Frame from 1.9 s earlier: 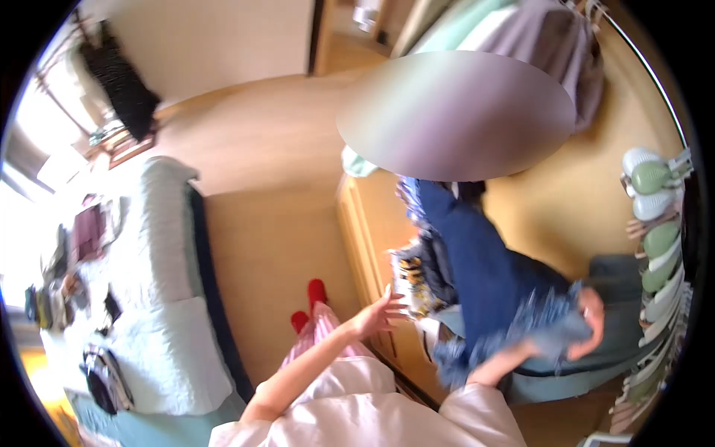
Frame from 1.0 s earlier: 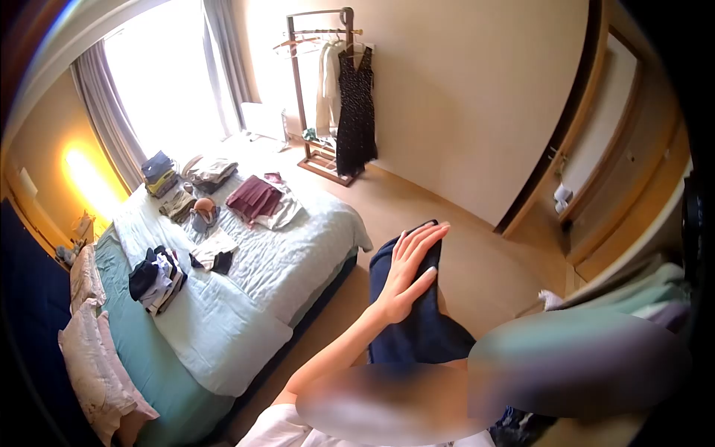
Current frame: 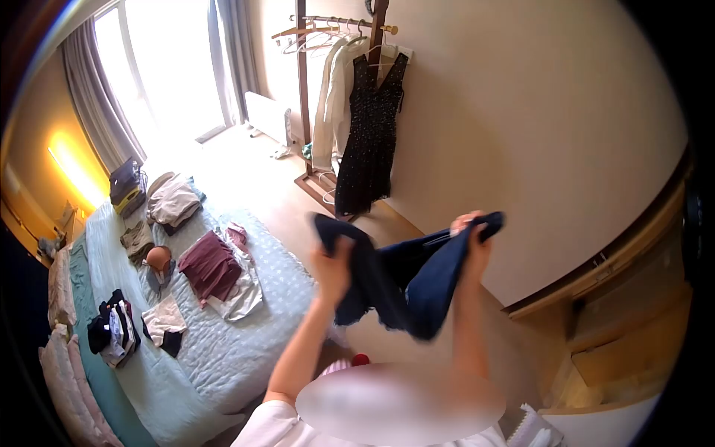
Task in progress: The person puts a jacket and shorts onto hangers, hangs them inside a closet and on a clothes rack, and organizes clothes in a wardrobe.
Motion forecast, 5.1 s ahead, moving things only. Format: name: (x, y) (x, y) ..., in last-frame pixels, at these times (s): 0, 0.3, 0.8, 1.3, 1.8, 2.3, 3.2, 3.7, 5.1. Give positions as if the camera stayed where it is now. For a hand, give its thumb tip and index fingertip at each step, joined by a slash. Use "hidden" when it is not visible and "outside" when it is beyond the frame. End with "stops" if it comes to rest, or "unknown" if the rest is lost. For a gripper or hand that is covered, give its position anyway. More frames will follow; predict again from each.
navy sleeveless denim top: (404, 279) (374, 166) (350, 129) (342, 101) (282, 56) (267, 60) (280, 57) (274, 66) (288, 52)
white plastic hanger: hidden hidden hidden (319, 42) (319, 42) (319, 42) (320, 43) (314, 42) (290, 34)
left hand: (338, 233)/(338, 233) (295, 123)/(290, 130) (270, 122)/(282, 121) (334, 131)/(336, 122) (275, 54)/(275, 51) (249, 61)/(250, 55) (282, 54)/(291, 56) (282, 62)/(289, 59) (307, 37)/(313, 38)
right hand: (493, 214)/(481, 209) (483, 146)/(484, 149) (421, 98)/(427, 100) (348, 52)/(351, 55) (281, 64)/(286, 54) (279, 59)/(278, 55) (321, 30)/(333, 28) (312, 35)/(318, 32) (274, 22)/(276, 25)

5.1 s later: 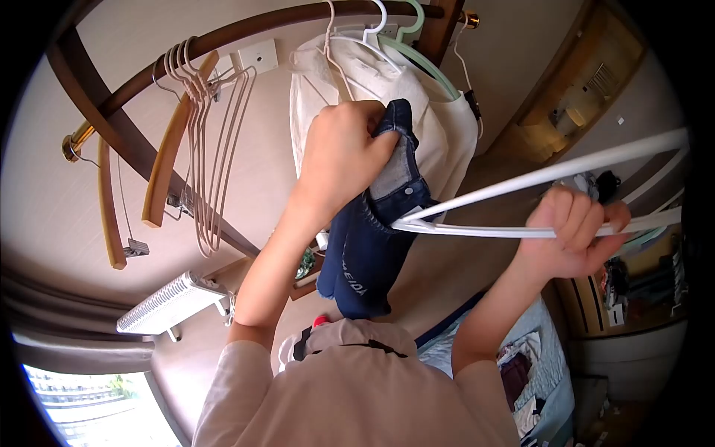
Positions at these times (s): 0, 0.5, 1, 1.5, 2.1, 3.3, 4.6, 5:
navy sleeveless denim top: (371, 232) (337, 233) (347, 217) (345, 233) (371, 266) (372, 273) (413, 284) (417, 277)
white plastic hanger: (559, 196) (523, 158) (395, 167) (414, 188) (399, 244) (414, 290) (434, 263) (435, 253)
left hand: (379, 127)/(378, 116) (378, 129)/(368, 114) (309, 122)/(294, 124) (323, 153)/(321, 154) (327, 222)/(343, 207) (329, 277)/(351, 244) (370, 241)/(369, 231) (365, 232)/(364, 227)
right hand: (630, 232)/(610, 228) (572, 168)/(532, 188) (452, 197)/(443, 216) (466, 230)/(459, 227) (458, 279)/(454, 265) (490, 291)/(485, 289) (503, 323)/(490, 271) (501, 288)/(501, 290)

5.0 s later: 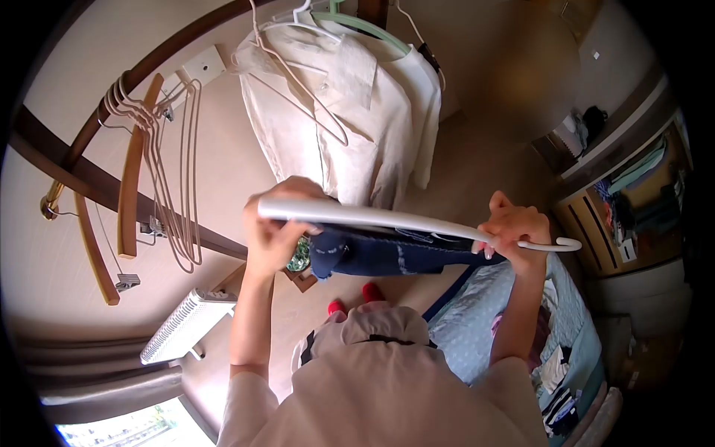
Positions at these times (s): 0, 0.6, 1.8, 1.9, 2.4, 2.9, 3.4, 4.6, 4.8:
navy sleeveless denim top: (385, 253) (515, 311) (543, 394) (542, 399) (524, 410) (527, 416) (523, 417) (538, 422) (541, 418)
white plastic hanger: (408, 221) (526, 256) (472, 437) (481, 438) stops
left hand: (319, 216)/(319, 210) (502, 252)/(505, 243) (535, 392)/(541, 392) (536, 395)/(542, 395) (518, 413)/(526, 415) (522, 422)/(528, 428) (521, 420)/(527, 431) (546, 425)/(546, 426) (546, 421)/(546, 421)
right hand: (487, 247)/(488, 250) (559, 332)/(575, 314) outside outside (506, 417)/(504, 416) (515, 426)/(516, 424) (507, 440)/(508, 437) (538, 430)/(531, 430) (541, 425)/(537, 427)

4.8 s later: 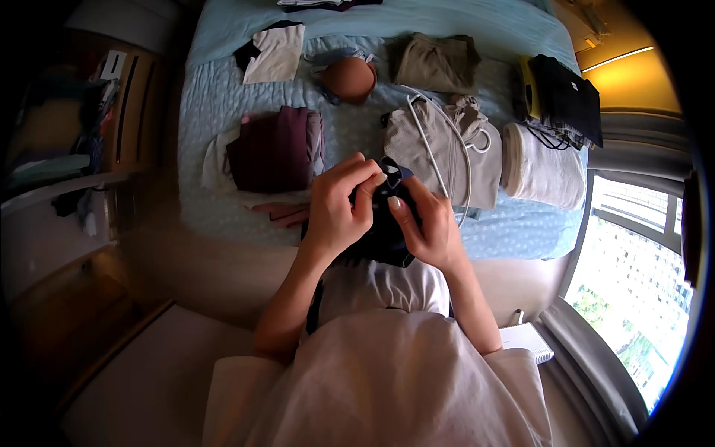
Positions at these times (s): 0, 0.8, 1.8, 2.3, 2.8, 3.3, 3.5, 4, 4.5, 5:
navy sleeveless denim top: (380, 223) (363, 236) (368, 191) (352, 178) (329, 183) (344, 197) (371, 181) (384, 160) (371, 169) (403, 171)
white plastic hanger: (447, 148) (447, 148) (446, 151) (445, 145) (457, 83) (356, 152) (413, 112) (418, 91) (420, 133) (453, 122)
left hand: (374, 171)/(374, 176) (378, 195)/(378, 199) (333, 169)/(325, 165) (350, 200)/(353, 186) (371, 166)/(361, 157) (429, 215)/(421, 181) (350, 152)/(324, 145) (362, 88)/(357, 91) (287, 113)/(282, 108) (413, 144)/(405, 137)
right hand: (392, 199)/(398, 187) (383, 221)/(395, 220) (459, 146)/(469, 153) (474, 155)/(464, 162) (495, 105)/(479, 115) (395, 153)/(397, 158) (459, 125)/(455, 138) (463, 111)/(459, 126) (456, 143)/(458, 148) (454, 123)/(450, 125)

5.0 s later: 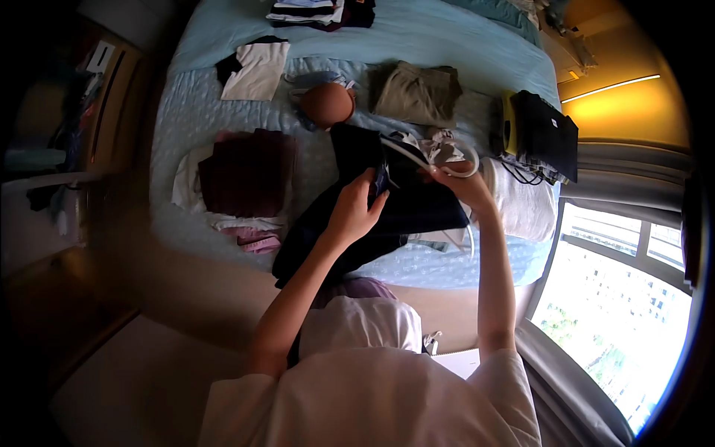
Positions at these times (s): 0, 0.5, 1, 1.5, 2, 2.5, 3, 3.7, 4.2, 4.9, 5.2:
navy sleeveless denim top: (374, 212) (388, 190) (393, 189) (388, 194) (392, 194) (395, 194) (385, 194) (382, 197) (378, 201) (361, 203) (361, 246)
white plastic hanger: (430, 170) (438, 135) (446, 136) (446, 136) (446, 136) (446, 136) (446, 136) (436, 146) (426, 149) (419, 167) (375, 241)
left hand: (387, 186)/(379, 178) (404, 146)/(418, 133) (413, 159)/(416, 153) (407, 166)/(412, 160) (415, 165)/(432, 153) (415, 160)/(421, 151) (418, 157)/(423, 146) (416, 179)/(411, 173) (417, 186)/(411, 169) (406, 196)/(399, 178) (368, 291)/(350, 269)
right hand: (430, 166)/(426, 167) (429, 166)/(436, 159) (431, 170)/(433, 162) (420, 181)/(425, 176) (427, 163)/(420, 169) (418, 173)/(426, 154) (421, 164)/(422, 163) (422, 165)/(422, 167) (423, 165)/(421, 167) (410, 187)/(409, 182) (408, 209)/(414, 160)

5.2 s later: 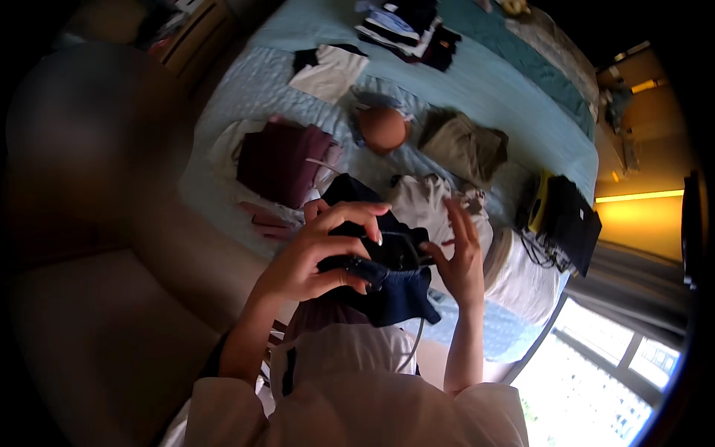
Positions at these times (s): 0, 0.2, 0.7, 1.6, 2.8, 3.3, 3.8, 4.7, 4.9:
navy sleeveless denim top: (374, 255) (289, 304) outside outside outside outside outside outside hidden
white plastic hanger: (397, 240) (286, 308) outside hidden outside outside outside hidden hidden
left hand: (367, 293)/(359, 266) (278, 333)/(269, 318) outside outside outside outside outside (146, 435)/(139, 435) (113, 353)/(108, 349)
right hand: (426, 240)/(446, 197) (387, 288)/(378, 247) outside unknown

